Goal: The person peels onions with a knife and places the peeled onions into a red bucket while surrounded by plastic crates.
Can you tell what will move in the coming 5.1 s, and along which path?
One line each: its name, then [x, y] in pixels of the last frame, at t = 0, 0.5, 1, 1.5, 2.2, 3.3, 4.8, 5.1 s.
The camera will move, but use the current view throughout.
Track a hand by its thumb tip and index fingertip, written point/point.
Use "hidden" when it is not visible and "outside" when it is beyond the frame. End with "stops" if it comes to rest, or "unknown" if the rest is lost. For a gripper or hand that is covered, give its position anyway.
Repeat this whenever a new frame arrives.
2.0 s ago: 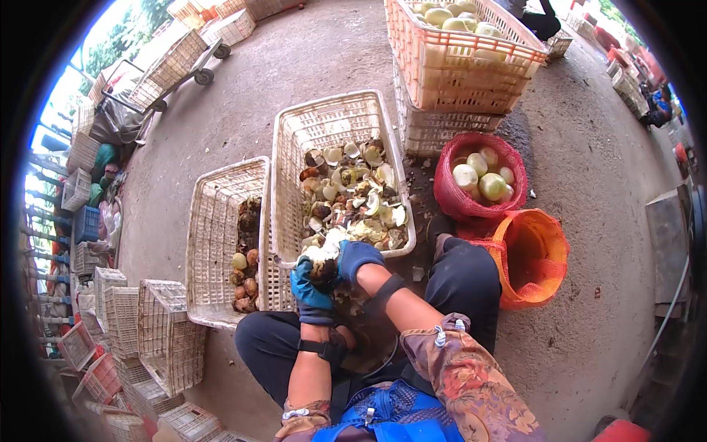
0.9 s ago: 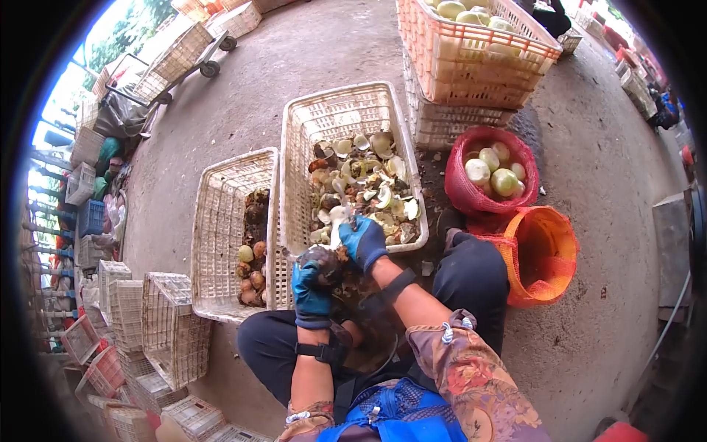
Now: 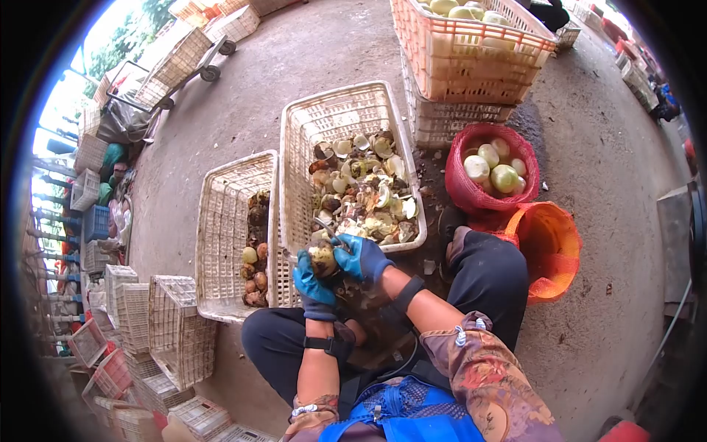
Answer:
curved peeling knife: [329, 233] [322, 258] [321, 258] [309, 256] [339, 234] [341, 260] hidden hidden
left hand: [302, 255]/[314, 247] [300, 258]/[309, 255] [302, 258]/[309, 257] [301, 263]/[307, 257] [321, 255]/[317, 246] [345, 267]/[321, 254] [341, 268]/[330, 252] [333, 258]/[313, 239]
right hand: [336, 252]/[335, 243] [342, 276]/[345, 266] [344, 276]/[344, 268] [340, 267]/[343, 263] [347, 254]/[348, 247] [354, 273]/[356, 265] [354, 262]/[357, 260] [354, 242]/[354, 247]

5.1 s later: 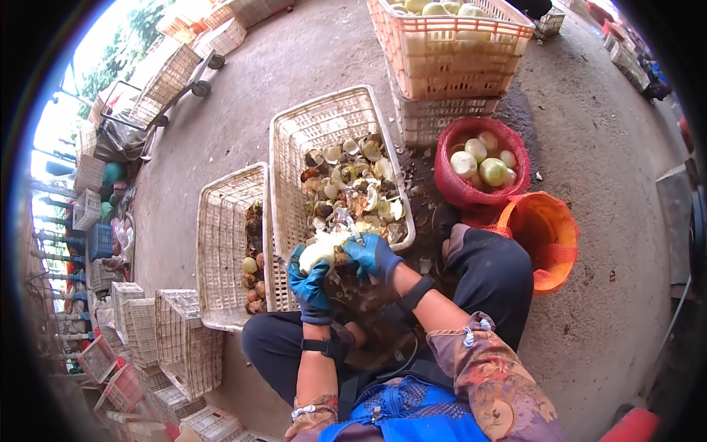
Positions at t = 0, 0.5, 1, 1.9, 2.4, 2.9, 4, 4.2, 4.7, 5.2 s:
curved peeling knife: hidden [346, 234] [342, 230] [392, 195] [442, 161] [577, 174] [402, 183] [356, 201] [377, 194] [370, 190]
white onion: [317, 259] [334, 261] [333, 258] [301, 263] [384, 219] [453, 138] [479, 129] stops
left hand: [322, 264]/[303, 246] [346, 268]/[324, 249] [350, 269]/[322, 243] [284, 266]/[295, 254] [375, 203]/[390, 199] [458, 134]/[449, 125] [208, 288]/[212, 291] [231, 259]/[234, 260] [260, 230]/[247, 222] [266, 226]/[255, 225]
right hand: [342, 247]/[344, 252] [344, 250]/[350, 244] [342, 247]/[343, 237] [353, 211]/[360, 197] [436, 191]/[441, 165] [566, 177]/[556, 162] [388, 192]/[392, 174] [347, 214]/[352, 195] [367, 206]/[378, 193] [359, 202]/[372, 192]

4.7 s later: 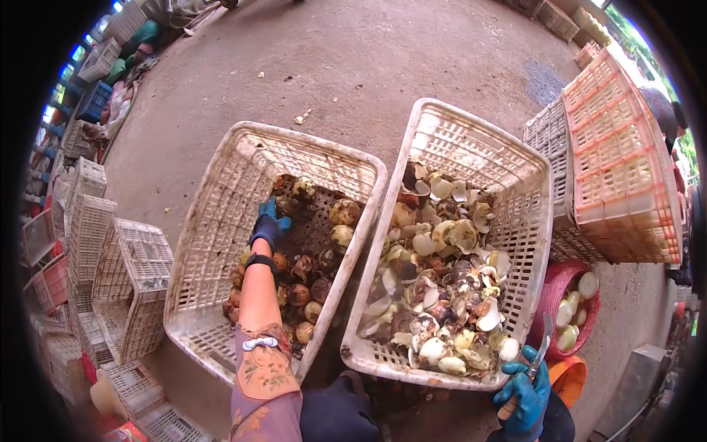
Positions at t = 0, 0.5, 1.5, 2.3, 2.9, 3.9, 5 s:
curved peeling knife: [535, 362] [533, 355] hidden [406, 408] [398, 395] [417, 371] [422, 406]
greenish onion: [285, 204] [285, 213] outside [390, 390] [390, 389] [401, 407] [397, 401]
left hand: [288, 219]/[274, 196] [298, 219]/[282, 206] outside [365, 383]/[389, 372] [367, 383]/[386, 376] [407, 411]/[403, 395] [379, 399]/[389, 387]
right hand: [522, 376]/[527, 351] [519, 368]/[523, 346] outside [415, 424]/[418, 409] [411, 415]/[413, 399] [409, 391]/[410, 377] [429, 418]/[431, 403]

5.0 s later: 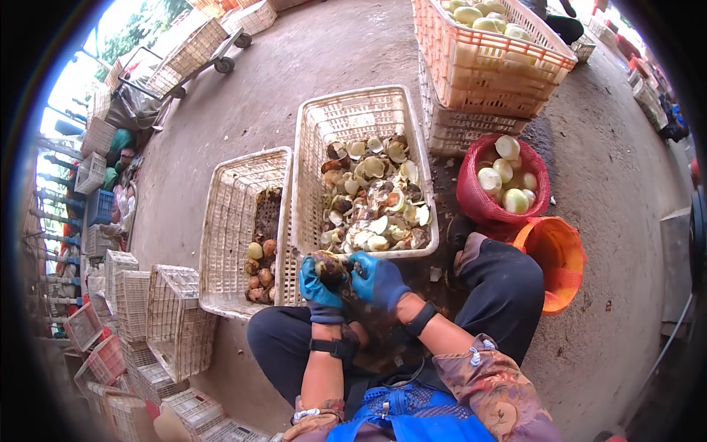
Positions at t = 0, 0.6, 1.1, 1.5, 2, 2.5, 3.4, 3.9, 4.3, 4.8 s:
curved peeling knife: [340, 262] [335, 268] [324, 258] [338, 267] [349, 251] [337, 276] [330, 264] [338, 278] [344, 268] [345, 269]
left hand: [307, 262]/[317, 258] [314, 268]/[321, 262] [317, 270]/[311, 261] [324, 270]/[316, 262] [314, 265]/[314, 259] [310, 266]/[316, 260] [304, 267]/[314, 259] [301, 267]/[316, 258] [304, 262]/[313, 257] [305, 261]/[315, 256]
right hand: [352, 274]/[350, 262] [354, 283]/[355, 276] [349, 280]/[350, 275] [355, 280]/[355, 277] [346, 271]/[343, 272] [353, 291]/[353, 283] [346, 282]/[348, 274] [357, 290]/[357, 283] [354, 288]/[352, 285] [346, 291]/[344, 290]

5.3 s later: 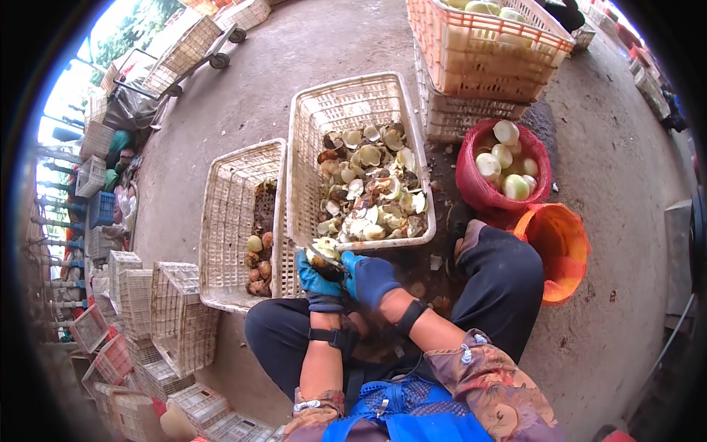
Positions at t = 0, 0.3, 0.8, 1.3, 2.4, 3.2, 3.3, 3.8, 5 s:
curved peeling knife: [327, 260] [324, 253] [340, 240] [359, 224] [350, 252] [362, 260] [360, 262] [363, 249] [365, 245]
greenish onion: [324, 256] [330, 257] [324, 255] [338, 245] [337, 253] [332, 248] [335, 248] [338, 245] [341, 240]
left hand: [299, 252]/[316, 241] [311, 247]/[316, 243] [310, 258]/[318, 239] [345, 257]/[328, 236] [345, 261]/[325, 245] [341, 256]/[322, 247] [344, 256]/[325, 247] [345, 257]/[326, 245] [352, 247]/[333, 234]
right hand: [349, 272]/[348, 264] [356, 267]/[356, 258] [354, 237]/[356, 234] [349, 252]/[341, 231] [353, 266]/[357, 266] [367, 274]/[379, 269] [367, 274]/[380, 269] [373, 262]/[387, 255] [365, 254]/[367, 251]

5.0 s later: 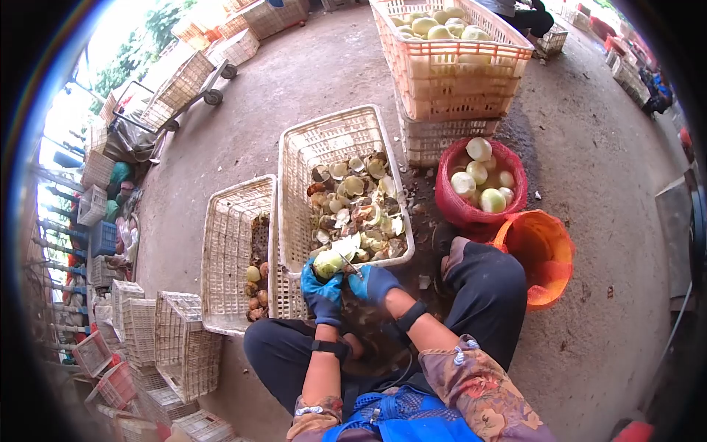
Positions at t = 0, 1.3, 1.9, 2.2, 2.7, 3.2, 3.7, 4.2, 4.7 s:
curved peeling knife: [350, 267] [358, 257] [350, 271] [349, 263] [342, 268] [351, 266] [340, 273] [345, 273] [344, 253]
left hand: [338, 270]/[320, 259] [330, 263]/[315, 255] [331, 274]/[317, 259] [332, 269]/[314, 256] [336, 271]/[320, 261] [322, 278]/[311, 268] [330, 273]/[316, 268] stops
right hand: [350, 276]/[353, 273] [357, 265]/[365, 267] [353, 282]/[359, 280] [349, 275]/[356, 271] [353, 277]/[358, 275] [354, 279]/[359, 280] [352, 285]/[355, 275] [354, 284]/[357, 283] [337, 270]/[336, 260]

